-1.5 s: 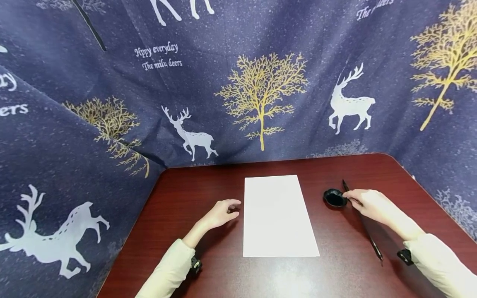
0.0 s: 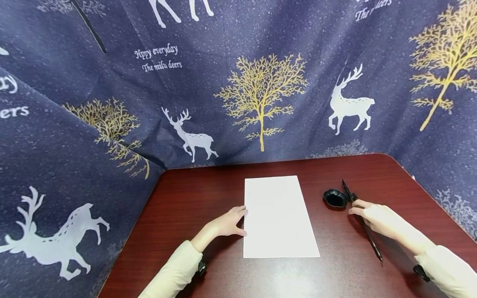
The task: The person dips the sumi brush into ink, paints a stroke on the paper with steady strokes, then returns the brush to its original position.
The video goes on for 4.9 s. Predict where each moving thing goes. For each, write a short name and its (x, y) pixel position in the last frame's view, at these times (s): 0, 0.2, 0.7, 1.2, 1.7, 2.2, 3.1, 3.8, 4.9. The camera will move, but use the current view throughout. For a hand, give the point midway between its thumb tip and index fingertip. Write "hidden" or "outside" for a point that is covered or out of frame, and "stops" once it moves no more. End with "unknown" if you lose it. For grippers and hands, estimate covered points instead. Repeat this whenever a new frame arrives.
black sumi brush: (362, 221) (362, 221) (362, 220) (361, 220) (361, 217) (362, 210) (358, 190) (360, 178) (348, 166)
right hand: (355, 214) (358, 219) (359, 220) (360, 220) (357, 215) (358, 206) (353, 188) (350, 176) (342, 168)

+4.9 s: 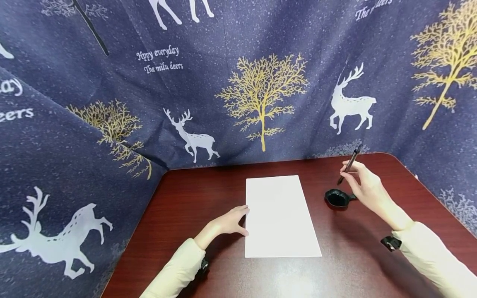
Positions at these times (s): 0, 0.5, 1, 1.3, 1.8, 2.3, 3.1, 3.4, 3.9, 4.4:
black sumi brush: (349, 166) (350, 163) (340, 164) (336, 163) (335, 160) (327, 160) (317, 159) (315, 159) (312, 160) (310, 161)
right hand: (343, 168) (342, 166) (335, 166) (332, 167) (329, 166) (322, 166) (313, 164) (311, 164) (308, 165) (305, 165)

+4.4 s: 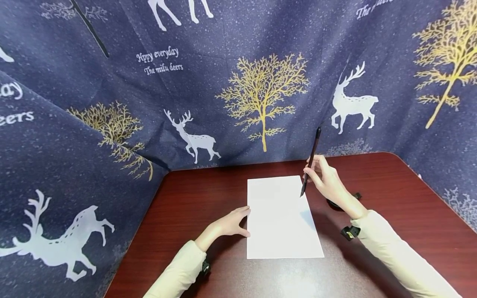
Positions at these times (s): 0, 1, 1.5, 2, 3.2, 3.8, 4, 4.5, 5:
black sumi brush: (311, 161) (322, 161) (352, 156) (375, 158) (369, 168) (374, 166) stops
right hand: (306, 166) (318, 163) (347, 156) (370, 158) (364, 169) (371, 166) stops

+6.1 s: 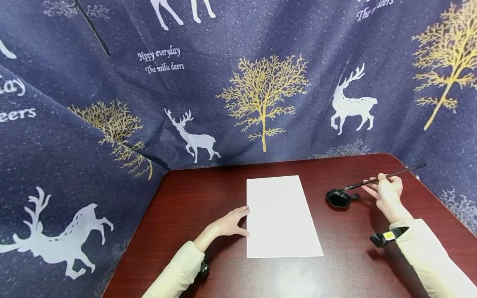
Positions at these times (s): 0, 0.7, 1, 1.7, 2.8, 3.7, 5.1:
black sumi brush: (385, 177) (376, 173) (369, 168) (351, 163) (332, 160) (320, 159) (299, 160)
right hand: (382, 174) (377, 169) (370, 165) (353, 159) (333, 156) (320, 155) (297, 158)

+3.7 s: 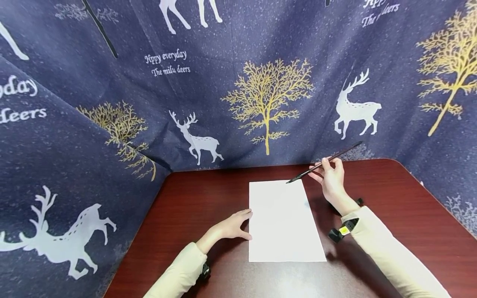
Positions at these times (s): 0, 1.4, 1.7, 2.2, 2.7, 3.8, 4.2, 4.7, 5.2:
black sumi brush: (323, 163) (303, 164) (299, 165) (293, 167) (288, 169) (281, 173) (279, 174) (278, 176) (277, 178)
right hand: (324, 159) (300, 162) (298, 163) (289, 165) (285, 169) (276, 175) (275, 177) (274, 178) (273, 181)

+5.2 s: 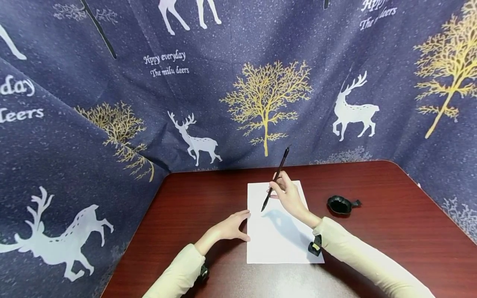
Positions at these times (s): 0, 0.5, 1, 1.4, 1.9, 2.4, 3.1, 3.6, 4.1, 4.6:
black sumi brush: (275, 180) (275, 182) (274, 184) (274, 185) (273, 185) (275, 184) (278, 183) (284, 183) (291, 175) (312, 164)
right hand: (271, 182) (271, 185) (269, 187) (269, 188) (269, 187) (269, 187) (274, 187) (279, 187) (287, 177) (309, 160)

